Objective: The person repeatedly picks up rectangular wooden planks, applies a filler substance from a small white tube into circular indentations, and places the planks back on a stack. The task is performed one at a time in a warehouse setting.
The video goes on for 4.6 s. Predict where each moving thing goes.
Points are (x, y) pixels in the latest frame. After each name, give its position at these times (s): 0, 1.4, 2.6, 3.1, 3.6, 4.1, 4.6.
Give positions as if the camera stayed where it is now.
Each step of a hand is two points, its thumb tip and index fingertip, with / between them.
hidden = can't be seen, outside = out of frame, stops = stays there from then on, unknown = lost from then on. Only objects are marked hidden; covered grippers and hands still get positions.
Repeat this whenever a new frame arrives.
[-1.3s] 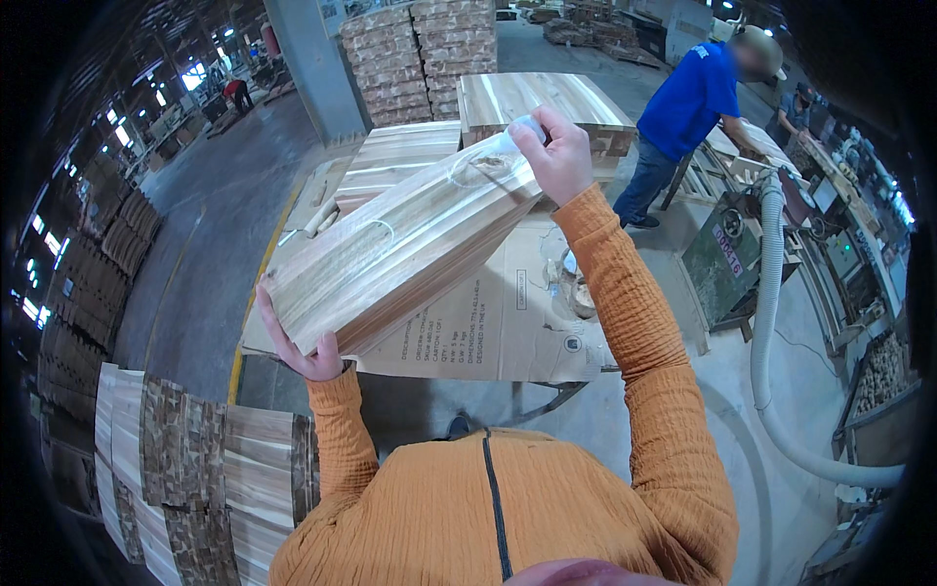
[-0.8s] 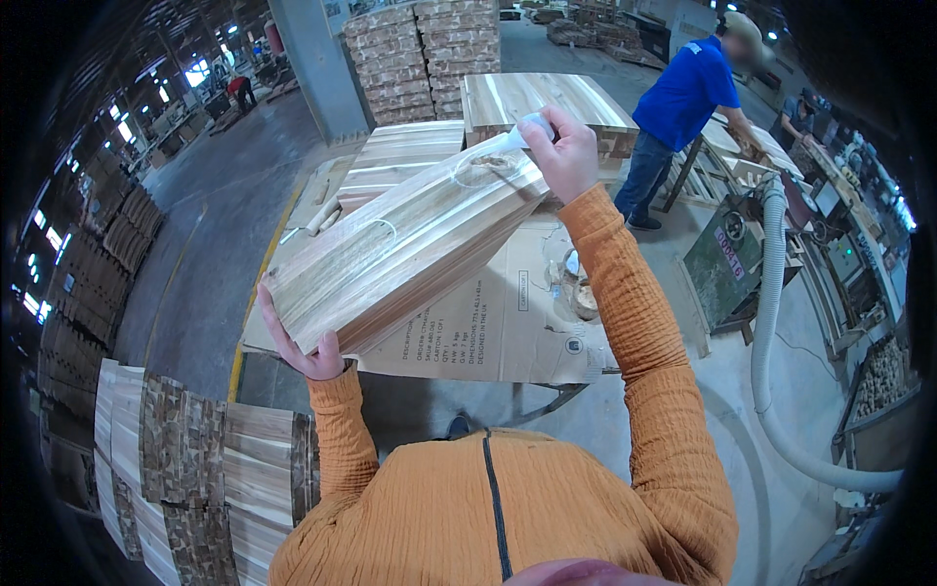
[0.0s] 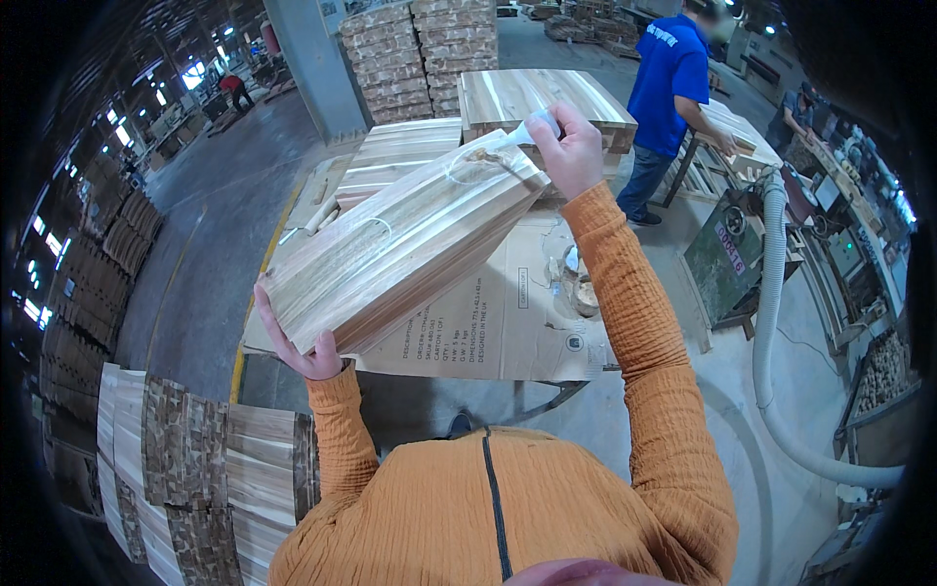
bundle of wooden panels with circled knots: (407, 243) (395, 237) (406, 236) (402, 236) (395, 235) (384, 238) (372, 235)
small white squeeze bottle with nozzle: (534, 129) (604, 336) (614, 325) (605, 327) (599, 323) stops
left hand: (322, 329)/(259, 287) (304, 311)/(251, 274) (275, 283)/(244, 251) (271, 286)/(241, 254) (278, 289)/(241, 258) (304, 286)/(251, 255) (308, 277)/(252, 249)
right hand: (531, 120)/(544, 131) (599, 342)/(607, 341) (629, 306)/(650, 305) (611, 327)/(623, 324) (601, 297)/(604, 297) (592, 297)/(596, 294) (473, 150)/(478, 148)

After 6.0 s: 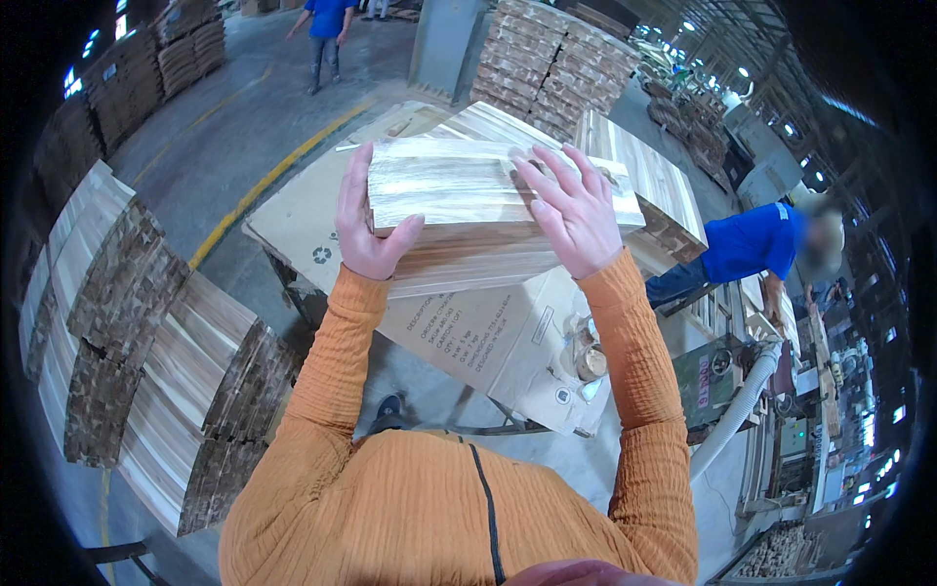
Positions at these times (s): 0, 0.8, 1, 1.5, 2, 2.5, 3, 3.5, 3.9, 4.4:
bundle of wooden panels with circled knots: (495, 212) (495, 213) (493, 214) (496, 215) (493, 204) (483, 214) (500, 203) (483, 190) (475, 180) (474, 185)
small white squeeze bottle with nozzle: (590, 390) (590, 390) (590, 390) (590, 390) (590, 390) (590, 390) (593, 381) (672, 293) (597, 142) (569, 156)
left hand: (417, 215)/(370, 145) (414, 214)/(365, 145) (416, 215)/(366, 146) (413, 213)/(366, 145) (408, 188)/(367, 128) (371, 163)/(352, 121) (400, 203)/(354, 137) (420, 198)/(375, 132) (418, 201)/(386, 148) (411, 213)/(381, 155)
right hand: (537, 204)/(517, 171) (506, 206)/(513, 163) (511, 199)/(519, 159) (519, 192)/(533, 153) (587, 205)/(586, 184) (628, 394)/(623, 393) (583, 383)/(585, 393) (677, 305)/(673, 296) (621, 150)/(614, 152) (589, 153)/(583, 158)

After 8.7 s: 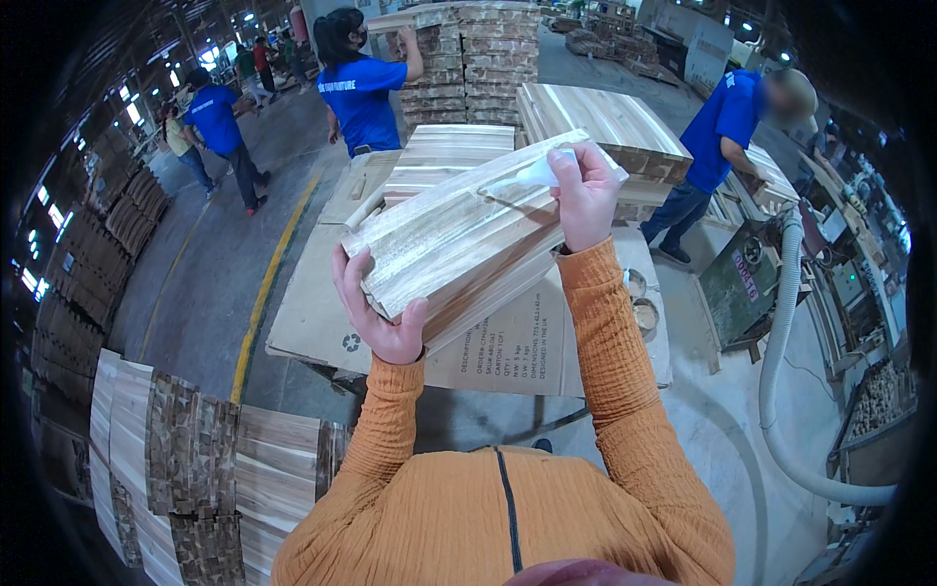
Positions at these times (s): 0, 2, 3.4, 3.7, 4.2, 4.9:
bundle of wooden panels with circled knots: (473, 242) (476, 251) (471, 222) (484, 231) (481, 235) (476, 237)
small white squeeze bottle with nozzle: (545, 171) (554, 183) (668, 327) (666, 363) (623, 330) (613, 328)
left hand: (426, 299)/(360, 250) (432, 310)/(362, 259) (377, 246)/(336, 217) (363, 251)/(333, 220) (374, 258)/(335, 224) (419, 313)/(336, 257)
right hand: (554, 151)/(551, 160) (564, 162)/(562, 171) (670, 329)/(669, 331) (657, 364)/(661, 365) (616, 337)/(623, 336) (610, 238)/(632, 178)

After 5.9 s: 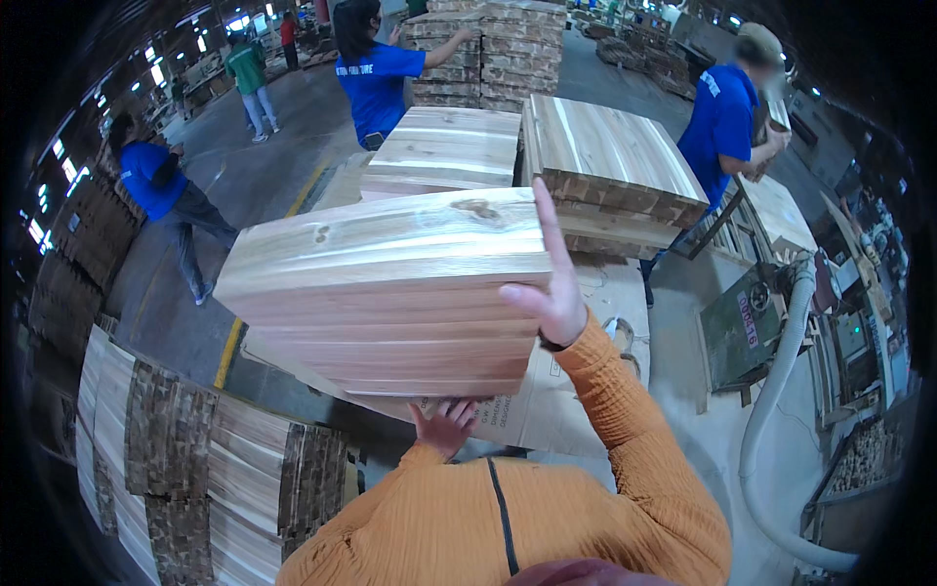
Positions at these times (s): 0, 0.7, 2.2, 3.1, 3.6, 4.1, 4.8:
bundle of wooden panels with circled knots: (403, 286) (557, 259) (632, 128) (592, 118) stops
bundle of wooden panels with pale stripes: (444, 149) (444, 149) (444, 149) (438, 161) (449, 183) (443, 234) (442, 375)
left hand: (412, 400)/(456, 391) (426, 352)/(435, 338) (544, 135)/(520, 122) (365, 195)/(350, 197) (365, 202)/(356, 205) (359, 258)/(372, 263) (346, 421)/(357, 408)
right hand: (501, 298)/(539, 187) (707, 334)/(715, 281) (682, 205)/(693, 219) (508, 183)/(512, 191) (512, 211)/(510, 220) (536, 267)/(524, 269) (549, 413)/(546, 399)

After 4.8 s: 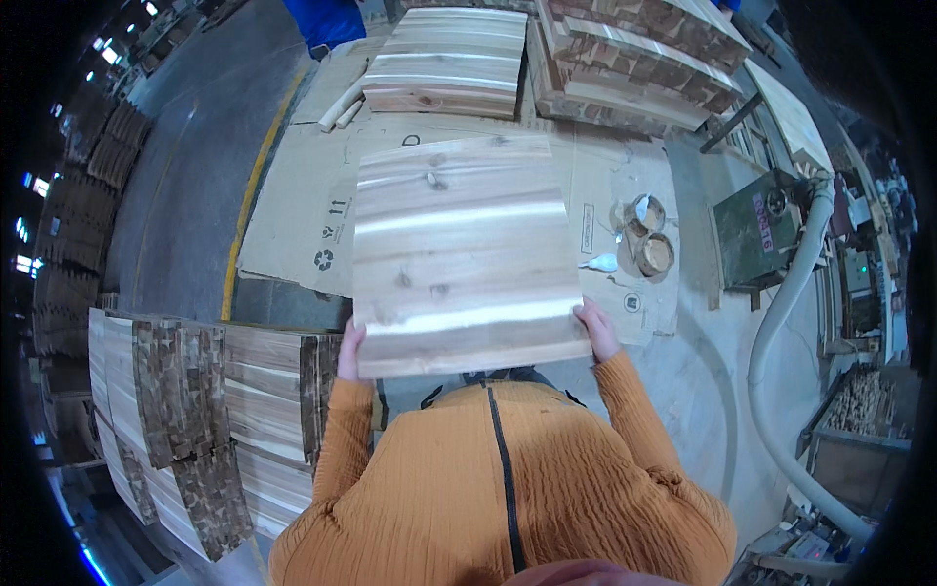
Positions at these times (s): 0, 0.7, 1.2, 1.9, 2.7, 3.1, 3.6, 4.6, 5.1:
bundle of wooden panels with pale stripes: (466, 256) (469, 280) (418, 161) (450, 156) (454, 154) (478, 122) (468, 136) (467, 155) (478, 164)
left hand: (361, 326)/(370, 310) (342, 331)/(369, 322) (308, 219)/(299, 193) (293, 225)/(263, 128) (268, 248)/(266, 204) (264, 217)/(260, 158) (275, 227)/(255, 150) (281, 241)/(255, 171) (284, 246)/(249, 164)
right hand: (582, 295)/(576, 279) (618, 318)/(594, 308) (624, 116)/(622, 98) (651, 129)/(602, 105) (656, 181)/(645, 174) (662, 254)/(666, 250) (663, 230)/(668, 221) (641, 112)/(650, 108) (648, 113)/(649, 105)

